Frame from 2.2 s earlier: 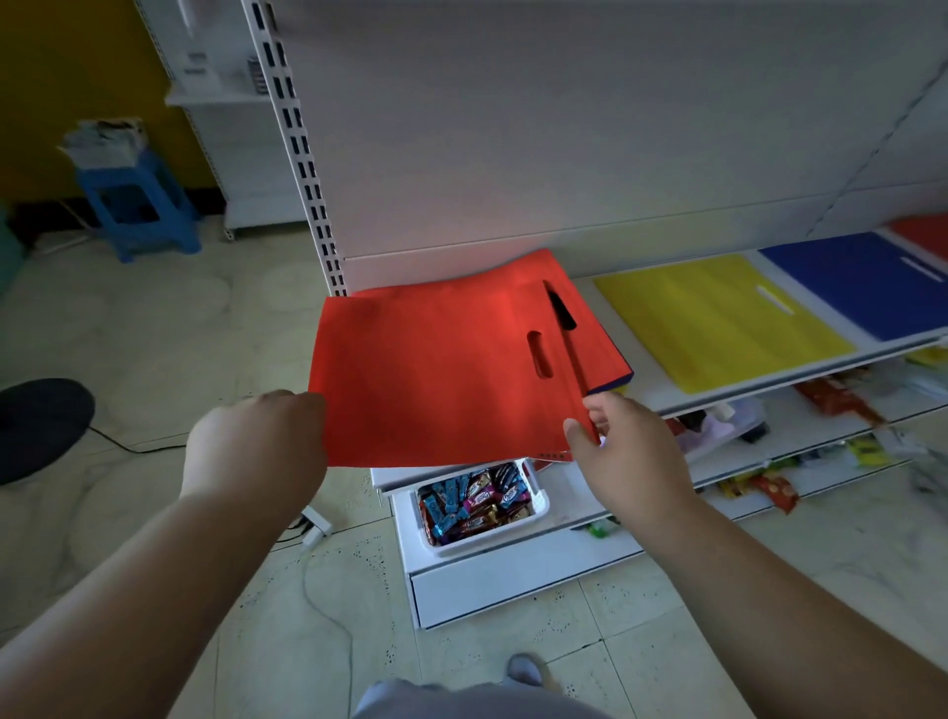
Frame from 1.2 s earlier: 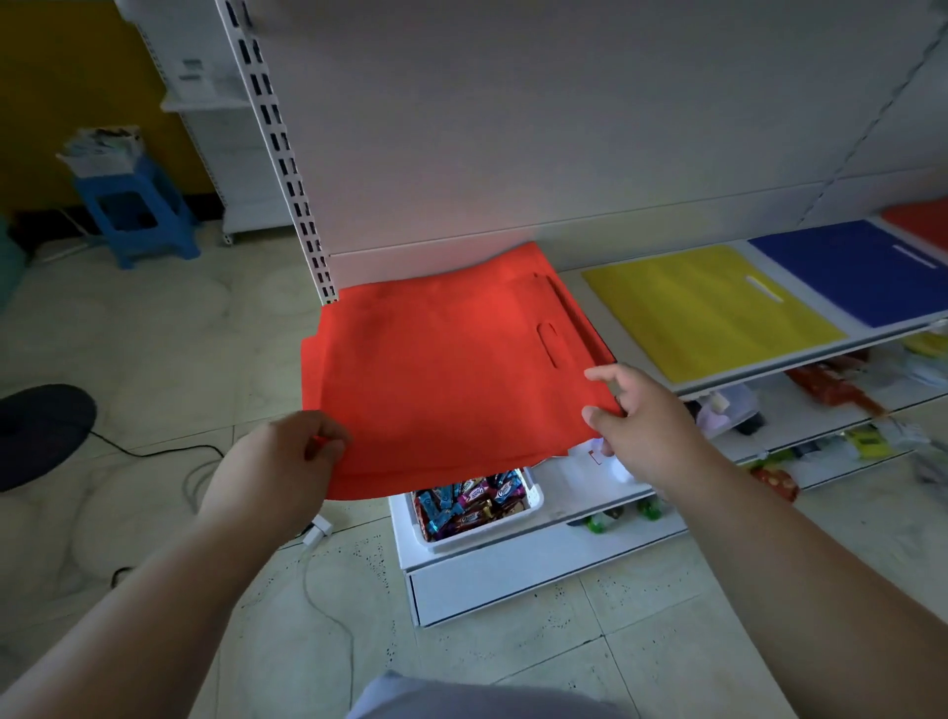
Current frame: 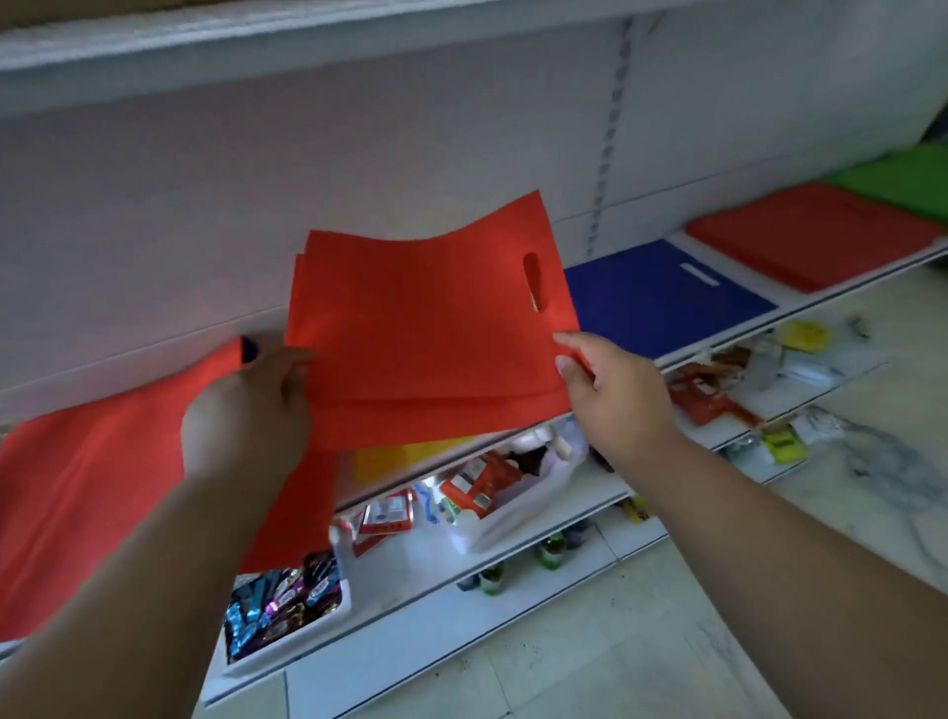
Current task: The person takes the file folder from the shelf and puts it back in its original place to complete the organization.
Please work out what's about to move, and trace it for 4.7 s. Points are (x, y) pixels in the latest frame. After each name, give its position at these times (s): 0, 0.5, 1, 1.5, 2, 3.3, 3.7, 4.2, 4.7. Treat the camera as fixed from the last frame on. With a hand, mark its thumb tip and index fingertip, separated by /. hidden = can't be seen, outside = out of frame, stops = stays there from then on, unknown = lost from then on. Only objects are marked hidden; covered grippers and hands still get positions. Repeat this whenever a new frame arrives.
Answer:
red fabric bags with handle slot: (432, 329) (808, 222) (941, 183) (903, 194) (888, 199) hidden hidden hidden hidden
red fabric bags with handle slot: (118, 497) (118, 497) (118, 497) (118, 497) (118, 497) (118, 497) (118, 497) (294, 447) (316, 448)
left hand: (302, 373)/(316, 354) (678, 255)/(673, 244) (820, 208)/(810, 203) (820, 245)/(803, 235) (821, 253)/(803, 249) (396, 633)/(355, 609) (152, 655)/(113, 623) (51, 621)/(47, 593) (7, 618)/outside
right hand: (563, 359)/(558, 333) (916, 283)/(906, 267) outside outside/(927, 201) (922, 221)/(915, 217) (389, 414)/(363, 388) (219, 455)/(219, 416) (256, 517)/(310, 455) (273, 524)/(240, 485)

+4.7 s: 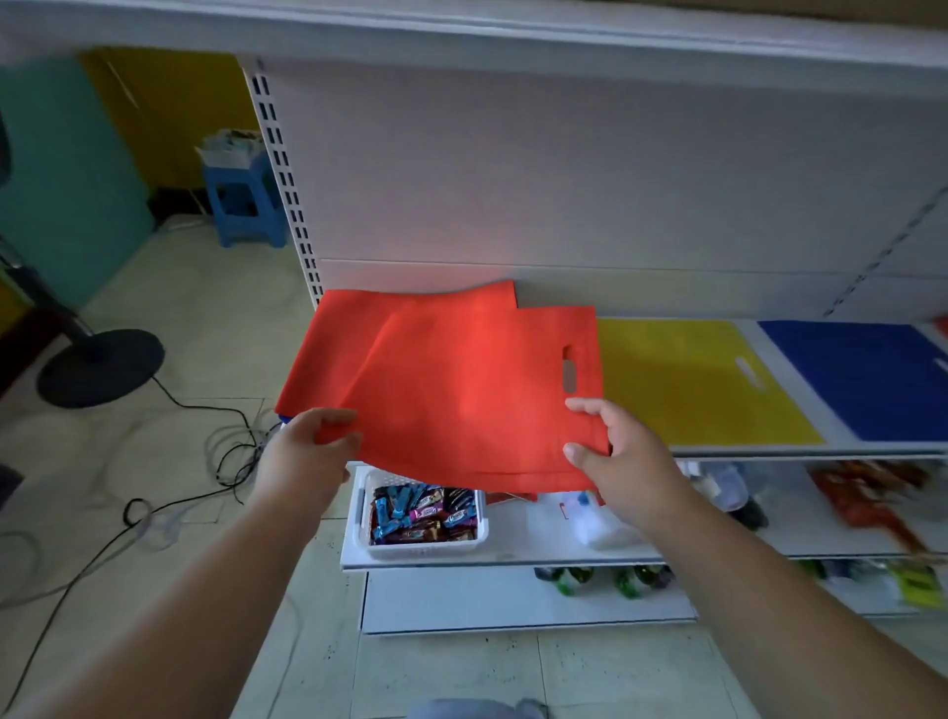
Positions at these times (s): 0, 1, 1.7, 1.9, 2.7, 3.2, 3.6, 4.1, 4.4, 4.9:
red fabric bags with handle slot: (474, 397) outside outside outside outside outside stops
left hand: (356, 434)/(357, 415) outside outside outside outside outside outside (623, 620)/(592, 576) (387, 560)/(376, 533) (293, 447)/(300, 416)
right hand: (565, 447)/(560, 405) outside outside outside outside outside outside (659, 433)/(629, 388) (494, 400)/(491, 364) (492, 374)/(505, 366)

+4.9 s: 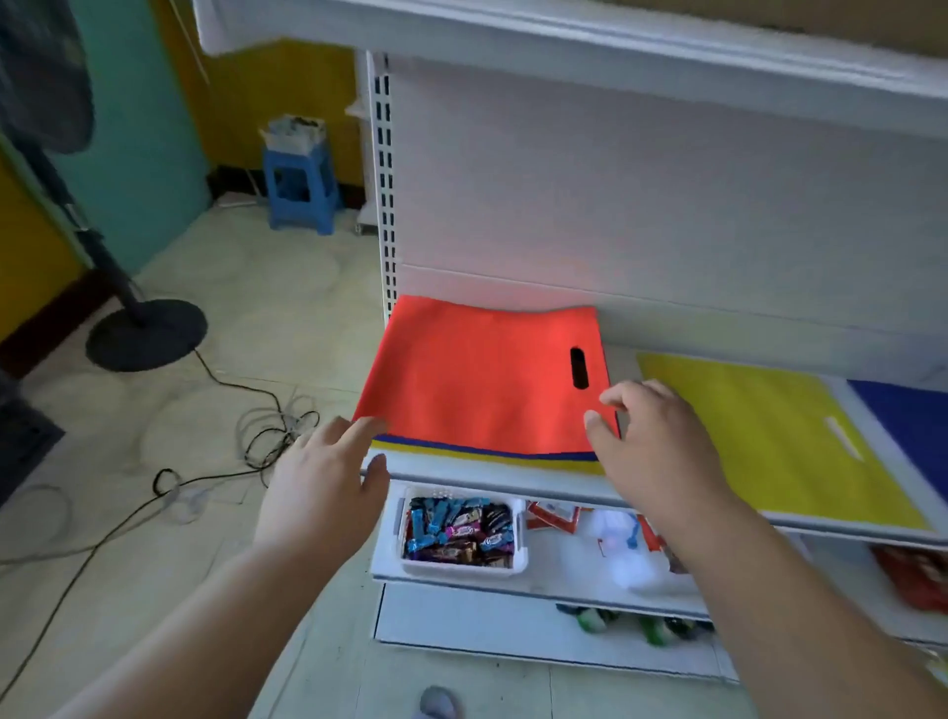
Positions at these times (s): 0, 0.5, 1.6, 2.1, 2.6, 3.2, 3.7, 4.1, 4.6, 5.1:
red fabric bags with handle slot: (486, 375) (486, 375) (519, 400) outside outside outside outside outside outside outside
left hand: (374, 463)/(383, 431) (360, 414)/(376, 403) (369, 361)/(398, 353) (799, 571)/(827, 566) outside outside outside outside outside outside
right hand: (591, 413)/(602, 405) (557, 420)/(584, 431) (607, 492)/(631, 450) outside outside outside outside outside outside outside

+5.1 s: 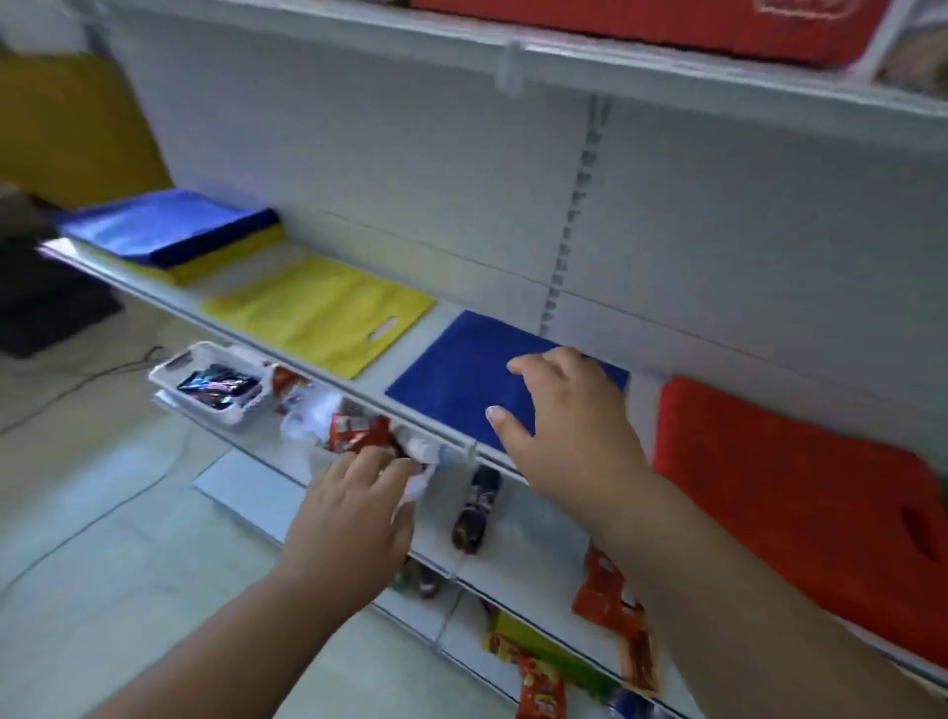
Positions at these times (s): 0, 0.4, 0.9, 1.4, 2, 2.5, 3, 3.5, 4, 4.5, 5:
blue fabric bags with handle slot: (166, 224) (166, 224) (166, 224) (166, 224) (158, 230) (149, 232) (132, 209) (189, 279) (404, 388) (530, 381) (488, 373)
left hand: (406, 506)/(410, 472) outside/(9, 417) outside outside/(1, 217) (29, 210)/(43, 215) (45, 201)/(52, 196) (11, 178)/(32, 177) (70, 240)/(97, 236) (269, 325)/(299, 325) (393, 337)/(418, 336) (369, 348)/(394, 342)
right hand: (490, 403)/(511, 360) (64, 308)/(112, 282) (11, 185)/(50, 175) (109, 204)/(134, 211) (118, 232)/(129, 246) (100, 231)/(127, 224) (60, 220)/(87, 211) (64, 322)/(111, 310) (333, 503)/(388, 487) (567, 462)/(592, 442) (560, 415)/(575, 396)

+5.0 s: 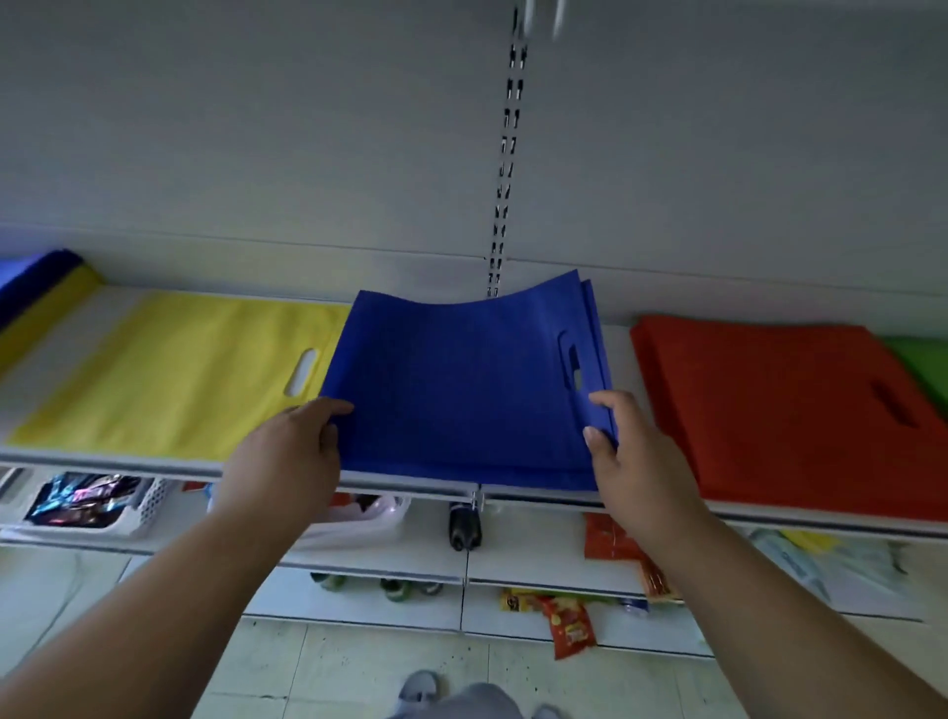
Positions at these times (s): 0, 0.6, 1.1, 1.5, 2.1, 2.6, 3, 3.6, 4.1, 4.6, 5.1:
blue fabric bags with handle slot: (467, 385) (484, 395) (483, 382) (483, 382) (483, 382) (483, 382) (483, 382) (483, 382) (483, 382) hidden hidden
blue fabric bags with handle slot: (22, 282) (22, 282) (22, 282) (22, 282) (22, 282) (22, 282) outside outside (210, 418) (493, 434) (521, 368)
left hand: (322, 421)/(347, 398) (371, 423)/(381, 402) (319, 469)/(320, 439) outside outside outside outside outside outside (234, 412)/(257, 414) (363, 384)/(389, 379)
right hand: (586, 426)/(591, 393) (598, 455)/(595, 423) (462, 409)/(478, 368) outside/(40, 384) outside outside outside outside outside (510, 641)/(550, 608) (642, 434)/(654, 410)

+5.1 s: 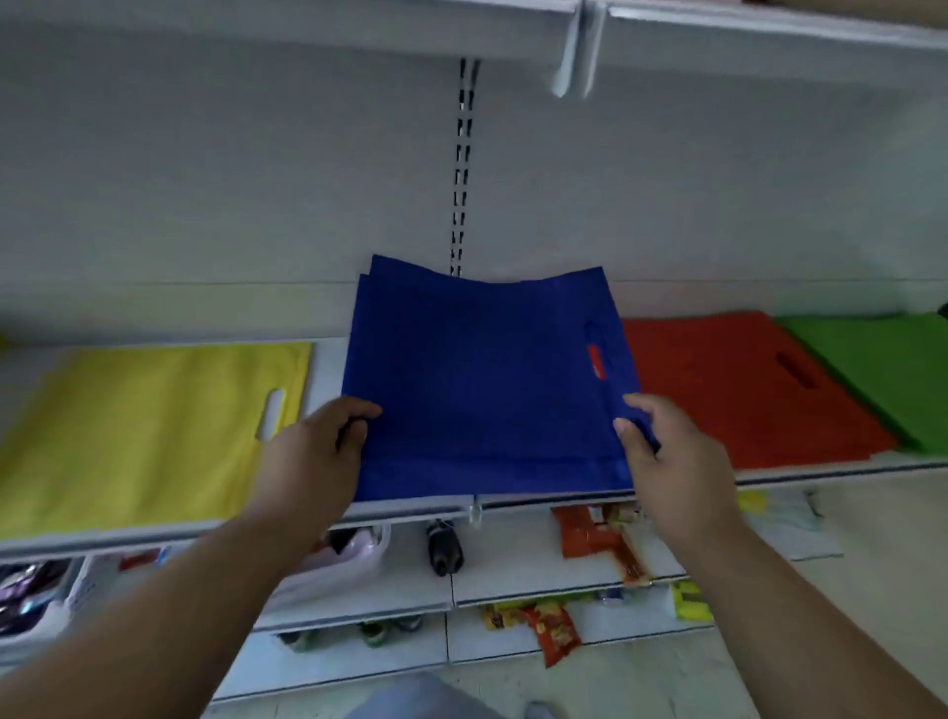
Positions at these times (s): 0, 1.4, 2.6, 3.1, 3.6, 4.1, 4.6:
blue fabric bags with handle slot: outside outside outside outside outside outside (126, 451)
left hand: (354, 415)/(379, 407) (223, 575)/(227, 543) outside outside outside outside outside
right hand: (621, 421)/(625, 399) (350, 430)/(350, 395) outside outside outside outside (134, 622)/(194, 554)

